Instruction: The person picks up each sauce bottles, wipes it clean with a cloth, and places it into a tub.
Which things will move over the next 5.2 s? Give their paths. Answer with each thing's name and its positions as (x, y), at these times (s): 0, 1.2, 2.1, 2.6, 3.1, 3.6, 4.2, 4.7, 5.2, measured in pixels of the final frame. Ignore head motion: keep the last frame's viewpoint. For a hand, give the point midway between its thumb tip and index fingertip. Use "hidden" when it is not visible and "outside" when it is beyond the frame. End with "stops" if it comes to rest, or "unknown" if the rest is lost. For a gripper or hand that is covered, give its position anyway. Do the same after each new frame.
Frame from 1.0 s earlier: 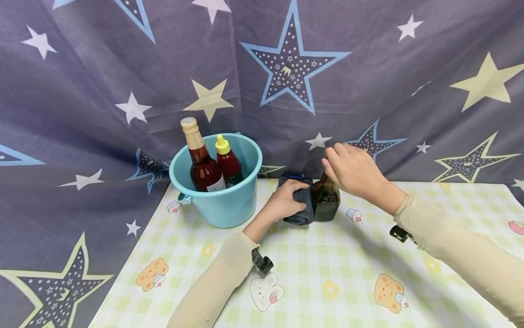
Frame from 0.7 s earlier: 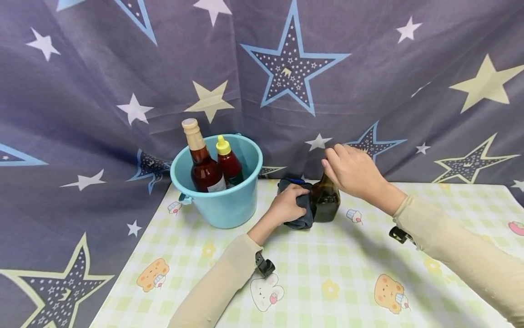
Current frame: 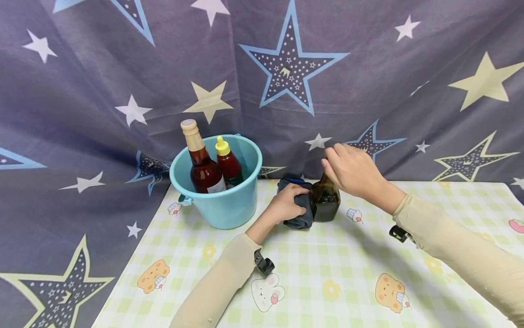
dark green glass bottle: (327, 200) (326, 201) (330, 202) (331, 209) (331, 209) (331, 211) (331, 210) (331, 210) (332, 205)
dark grey folded cloth: (302, 206) (301, 193) (310, 176) (314, 181) (314, 182) (314, 183) (314, 183) (314, 184) (312, 187)
left hand: (301, 199) (301, 186) (306, 170) (311, 174) (311, 176) (311, 176) (311, 176) (312, 177) (311, 181)

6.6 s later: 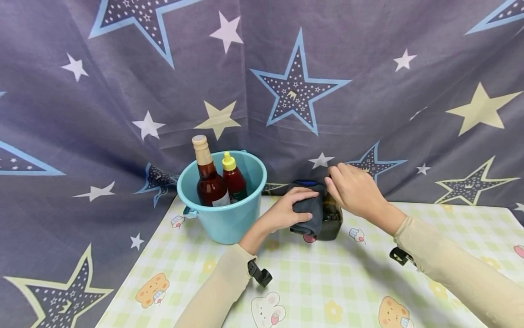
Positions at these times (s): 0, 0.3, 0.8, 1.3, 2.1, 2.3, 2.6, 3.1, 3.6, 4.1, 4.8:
dark grey folded cloth: (309, 209) (308, 210) (307, 209) (307, 210) (307, 210) (308, 210) (306, 210) (305, 219) stops
left hand: (309, 203) (307, 205) (307, 204) (307, 204) (307, 204) (307, 204) (305, 205) (304, 213) stops

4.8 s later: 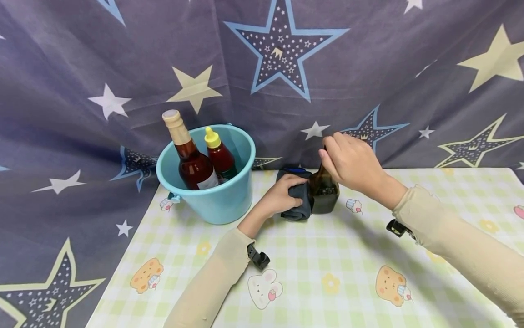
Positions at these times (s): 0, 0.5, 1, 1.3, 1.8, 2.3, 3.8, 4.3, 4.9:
dark green glass bottle: (325, 192) (325, 193) (323, 192) (323, 193) (328, 200) (327, 205) (328, 197) stops
dark grey folded cloth: (299, 196) (299, 196) (297, 188) (298, 180) (309, 172) (312, 173) (309, 181) (305, 184) (304, 186)
left hand: (298, 189) (298, 189) (296, 183) (297, 174) (305, 164) (309, 166) (307, 174) (304, 178) (303, 179)

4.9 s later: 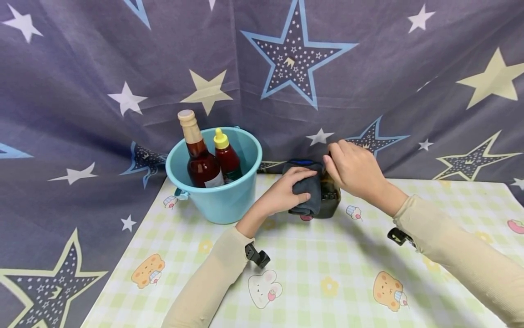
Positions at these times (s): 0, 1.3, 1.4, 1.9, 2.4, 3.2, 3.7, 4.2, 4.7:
dark grey folded cloth: (308, 190) (302, 196) (302, 196) (301, 200) (299, 198) (314, 176) (315, 177) stops
left hand: (307, 183) (300, 188) (300, 188) (300, 194) (299, 193) (313, 171) (314, 172) (315, 172) (313, 176)

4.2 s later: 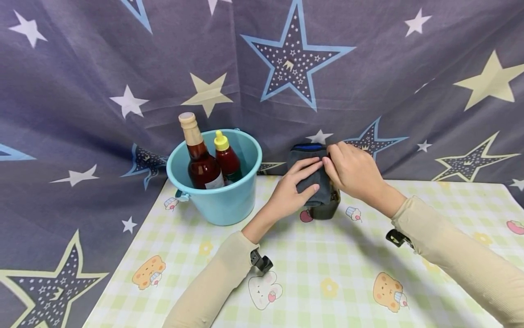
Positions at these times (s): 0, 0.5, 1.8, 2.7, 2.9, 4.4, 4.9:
dark grey folded cloth: (314, 179) (312, 181) (309, 187) (309, 186) (309, 186) (307, 191) (307, 191)

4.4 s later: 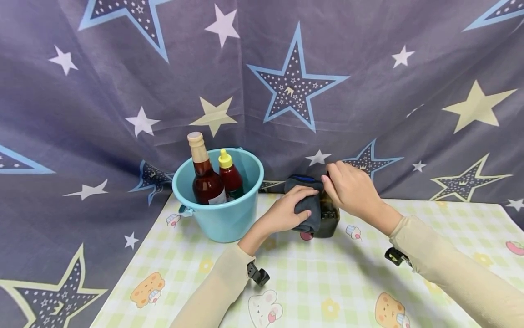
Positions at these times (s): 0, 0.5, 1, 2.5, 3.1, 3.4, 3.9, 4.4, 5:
dark grey folded cloth: (307, 206) (307, 206) (308, 208) (307, 210) (301, 225) (301, 226) (302, 224) (302, 221) (299, 218)
left hand: (308, 201) (308, 202) (308, 203) (308, 205) (300, 222) (300, 222) (301, 220) (301, 218) (298, 214)

